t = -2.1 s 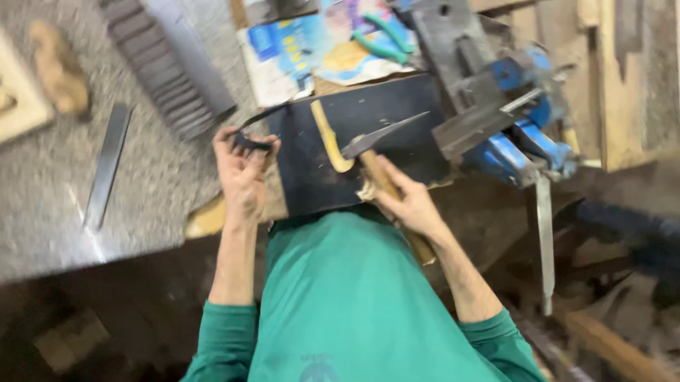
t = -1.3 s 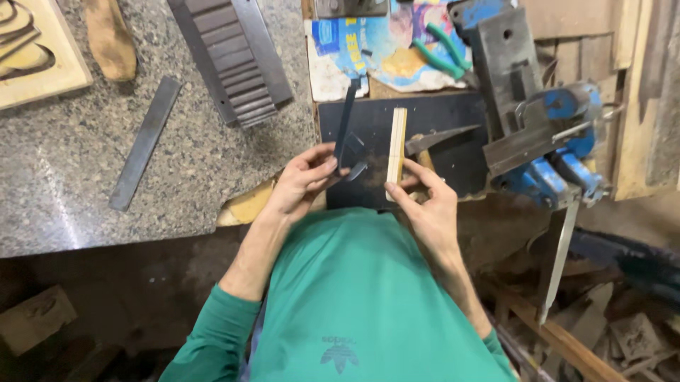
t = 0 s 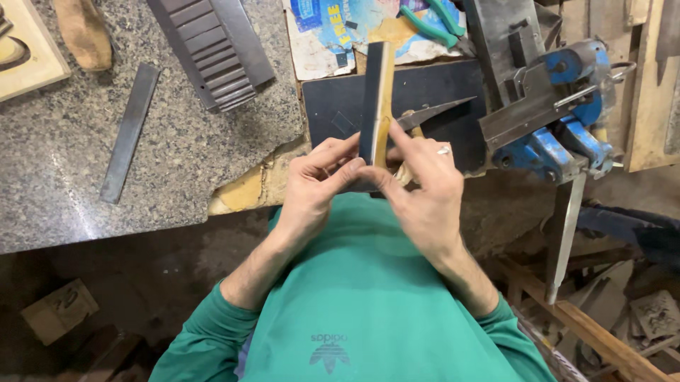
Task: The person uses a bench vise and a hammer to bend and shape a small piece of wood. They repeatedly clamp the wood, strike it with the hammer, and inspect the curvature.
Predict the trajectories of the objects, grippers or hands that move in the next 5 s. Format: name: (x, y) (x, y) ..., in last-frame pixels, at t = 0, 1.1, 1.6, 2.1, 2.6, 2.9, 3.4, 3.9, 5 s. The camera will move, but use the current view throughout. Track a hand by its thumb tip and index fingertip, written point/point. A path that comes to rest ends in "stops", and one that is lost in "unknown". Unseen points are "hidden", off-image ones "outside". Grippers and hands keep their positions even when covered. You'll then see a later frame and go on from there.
bent dark steel strip: (370, 115) (368, 142) (381, 144) (383, 146) (334, 124) (343, 118) (437, 126) (506, 24) (483, 4)
yellow hook-shaped wooden piece: (384, 117) (379, 142) (393, 149) (394, 151) (397, 122) (367, 118) (370, 107) stops
steel lever of the blue bending vise: (566, 236) (566, 236) (566, 236) (566, 236) (566, 236) (566, 236) (566, 236) (543, 227) (509, 238)
left hand: (357, 164)/(361, 137) (375, 186)/(370, 141) (379, 198)/(377, 147) (380, 199)/(378, 152) (330, 143)/(336, 120) (332, 134)/(349, 119) (422, 169)/(434, 150) (477, 65)/(505, 52) (463, 22)/(480, 22)
right hand: (363, 173)/(390, 119) (389, 193)/(391, 185) (421, 190)/(400, 190) (404, 203)/(400, 195) (389, 166)/(392, 156) (374, 151)/(371, 136) (454, 149)/(457, 130) (528, 253)/(554, 247) (528, 278)/(538, 278)

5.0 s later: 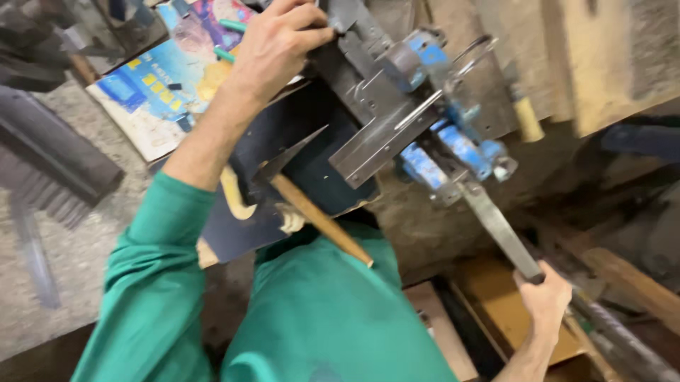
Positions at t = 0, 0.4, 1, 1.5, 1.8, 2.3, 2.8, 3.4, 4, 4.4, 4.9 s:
bent dark steel strip: (323, 16) (328, 12) (316, 40) (155, 314) (173, 262) (188, 219) (152, 252) (139, 299) (129, 300) (135, 330) (135, 351)
yellow hook-shaped wooden piece: (233, 191) (233, 191) (233, 191) (233, 191) (233, 191) (230, 194) (220, 237) (203, 261) (196, 267) (190, 288) (189, 299)
steel lever of the blue bending vise: (501, 231) (509, 237) (507, 242) (484, 303) stops
left hand: (309, 47)/(328, 39) (308, 50)/(327, 40) (315, 105)/(320, 85) (188, 345)/(157, 350) (163, 269)/(188, 228) (177, 239)/(195, 207) (144, 274)/(157, 226) (147, 313)/(159, 258) (132, 320)/(143, 264) (75, 314)/(89, 253) (82, 357)/(107, 279)
right hand: (525, 280)/(539, 276) (519, 274)/(533, 268) (508, 264)/(532, 251) (259, 314)/(225, 327) (200, 336)/(181, 341) (222, 258)/(219, 238) (204, 313)/(203, 283) (168, 361)/(152, 341) (175, 360)/(141, 343) (187, 358)/(153, 339) outside/(182, 378)

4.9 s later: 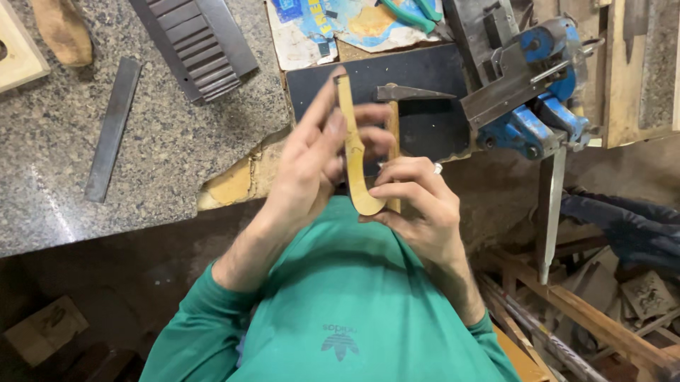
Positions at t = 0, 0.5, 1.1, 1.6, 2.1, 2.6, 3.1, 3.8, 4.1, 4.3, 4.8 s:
bent dark steel strip: (344, 154) (350, 149) (324, 164) (315, 165) (257, 145) (233, 140) (241, 131) (240, 137) (238, 136) stops
yellow hook-shaped wooden piece: (354, 149) (364, 162) (334, 166) (326, 170) (271, 150) (247, 146) hidden hidden hidden hidden hidden
small blue steel offcut: hidden (334, 109) (334, 109) (334, 109) (290, 116) (252, 123) (249, 125) (269, 132) (252, 131) (249, 135) (246, 136)
left hand: (340, 122)/(351, 77) (365, 200)/(379, 166) (352, 207)/(358, 179) (334, 205)/(346, 176) (266, 170)/(265, 148) (231, 160)/(227, 141) (239, 152)/(235, 135) (236, 156)/(233, 139) (234, 156)/(233, 140) stops
right hand: (363, 217)/(377, 189) (367, 224)/(384, 200) (361, 223)/(398, 177) (346, 210)/(359, 169) (335, 115)/(343, 103) (265, 142)/(261, 131) (258, 150)/(254, 141) (273, 156)/(269, 148) (258, 152)/(258, 147) (255, 155)/(257, 153) (253, 155)/(255, 151)

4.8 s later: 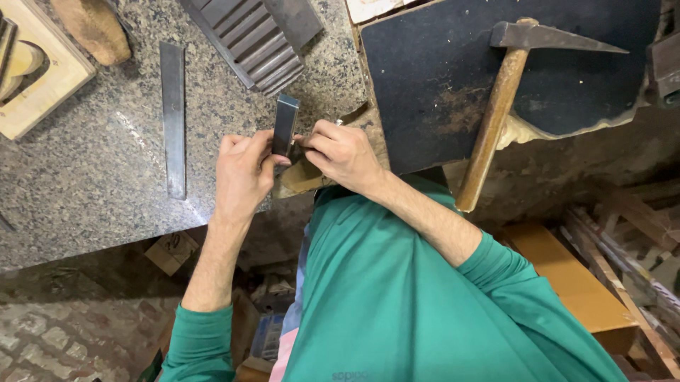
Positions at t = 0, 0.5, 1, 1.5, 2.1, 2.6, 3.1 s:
bent dark steel strip: (284, 127) (289, 127) (289, 122) (314, 103) (334, 89) (318, 17) outside
yellow hook-shaped wooden piece: hidden hidden hidden (329, 107) (409, 55) stops
left hand: (281, 154)/(280, 137) (287, 153)/(283, 136) (290, 154)/(280, 132) (324, 146)/(321, 118) (302, 130)/(311, 98) (258, 41)/(238, 14) outside
right hand: (308, 150)/(310, 146) (307, 155)/(312, 150) (361, 138)/(357, 125) (333, 169)/(343, 146) (377, 123)/(384, 111) (327, 56)/(319, 70) outside

